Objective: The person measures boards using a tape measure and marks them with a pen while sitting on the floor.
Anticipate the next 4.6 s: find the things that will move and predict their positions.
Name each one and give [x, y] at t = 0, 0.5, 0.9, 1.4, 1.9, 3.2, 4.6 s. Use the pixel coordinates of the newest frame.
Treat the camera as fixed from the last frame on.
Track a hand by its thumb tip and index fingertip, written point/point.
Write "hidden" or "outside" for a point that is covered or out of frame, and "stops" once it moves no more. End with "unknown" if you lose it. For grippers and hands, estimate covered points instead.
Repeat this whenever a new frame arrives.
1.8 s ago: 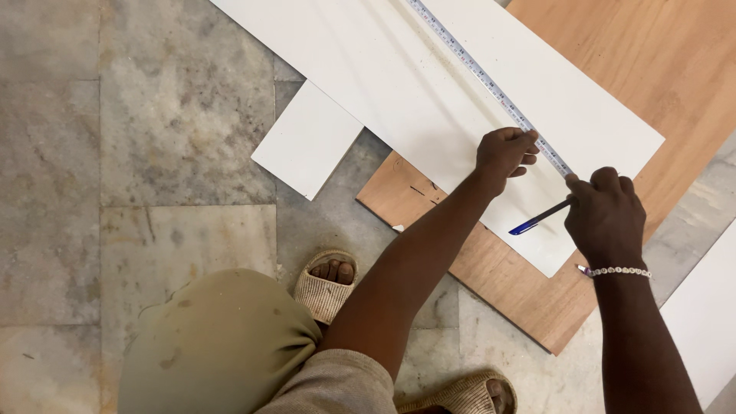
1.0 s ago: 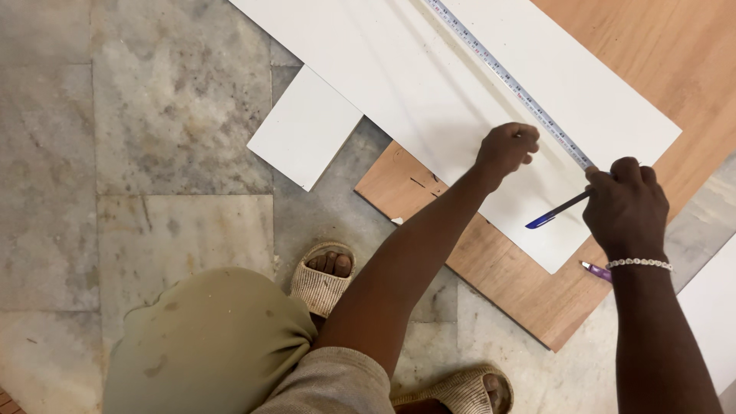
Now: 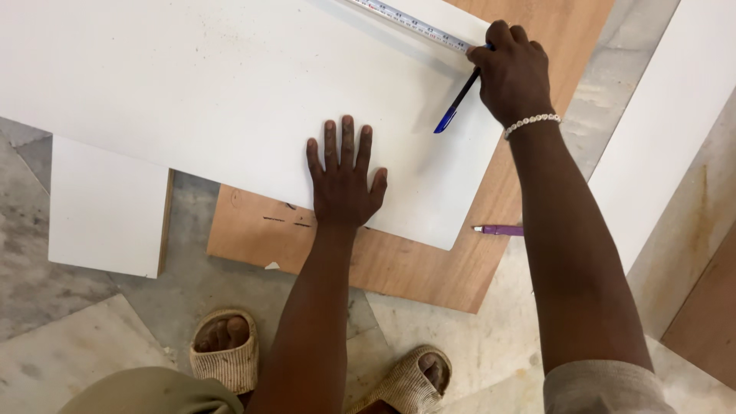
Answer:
blue and white tape measure: [485, 52] [486, 39] [478, 42] [464, 32] [523, 51] [586, 68] [576, 46]
black pen with blue cap: [458, 100] [453, 81] [458, 99] [452, 73] [504, 43] [558, 55] [545, 49]
left hand: [382, 168]/[365, 125] [386, 162]/[370, 121] [462, 74]/[457, 27] [464, 74]/[462, 28] [455, 67]/[456, 18] [457, 67]/[466, 24] [457, 53]/[466, 13]
right hand: [484, 63]/[473, 58] [486, 50]/[474, 47] [478, 59]/[474, 58] [464, 29]/[467, 27] [474, 24]/[461, 32] [504, 47]/[517, 42] [490, 35]/[507, 32]

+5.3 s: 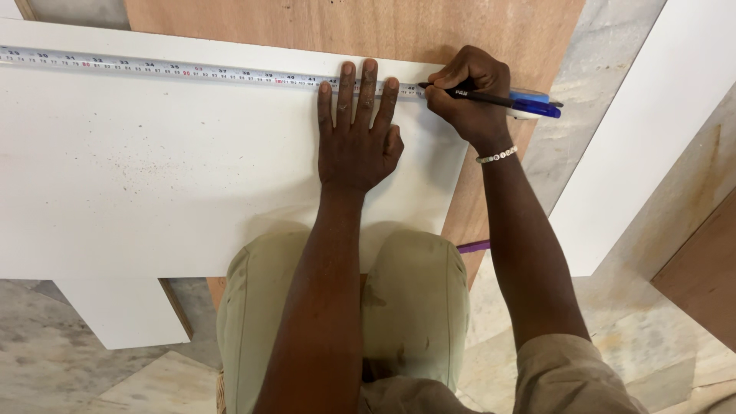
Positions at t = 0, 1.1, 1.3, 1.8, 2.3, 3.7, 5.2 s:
blue and white tape measure: [528, 103] [528, 103] [528, 103] [528, 104] [527, 102] [527, 104] [514, 88]
black pen with blue cap: [492, 99] [489, 98] [489, 98] [489, 99] [489, 98] [489, 98] [449, 150]
right hand: [429, 87]/[446, 90] [426, 86]/[442, 88] [427, 86]/[444, 88] [428, 86]/[445, 88] [428, 85]/[444, 89] [428, 85]/[445, 88] [426, 80]/[422, 63]

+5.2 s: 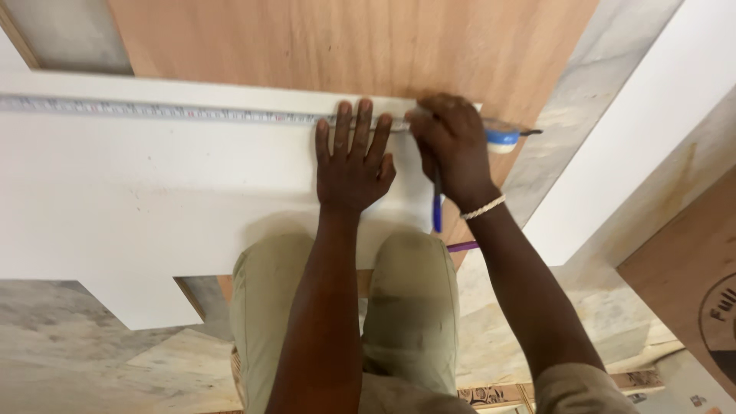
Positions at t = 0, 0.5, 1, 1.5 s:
blue and white tape measure: [500, 139] [476, 133] [396, 193] outside
black pen with blue cap: [437, 195] [438, 183] [370, 244] outside
left hand: [384, 149]/[385, 111] [356, 144]/[345, 115] [255, 174]/[242, 156] [245, 386]/[203, 375]
right hand: [419, 126]/[415, 114] [456, 148]/[457, 135] [380, 220]/[389, 209] outside

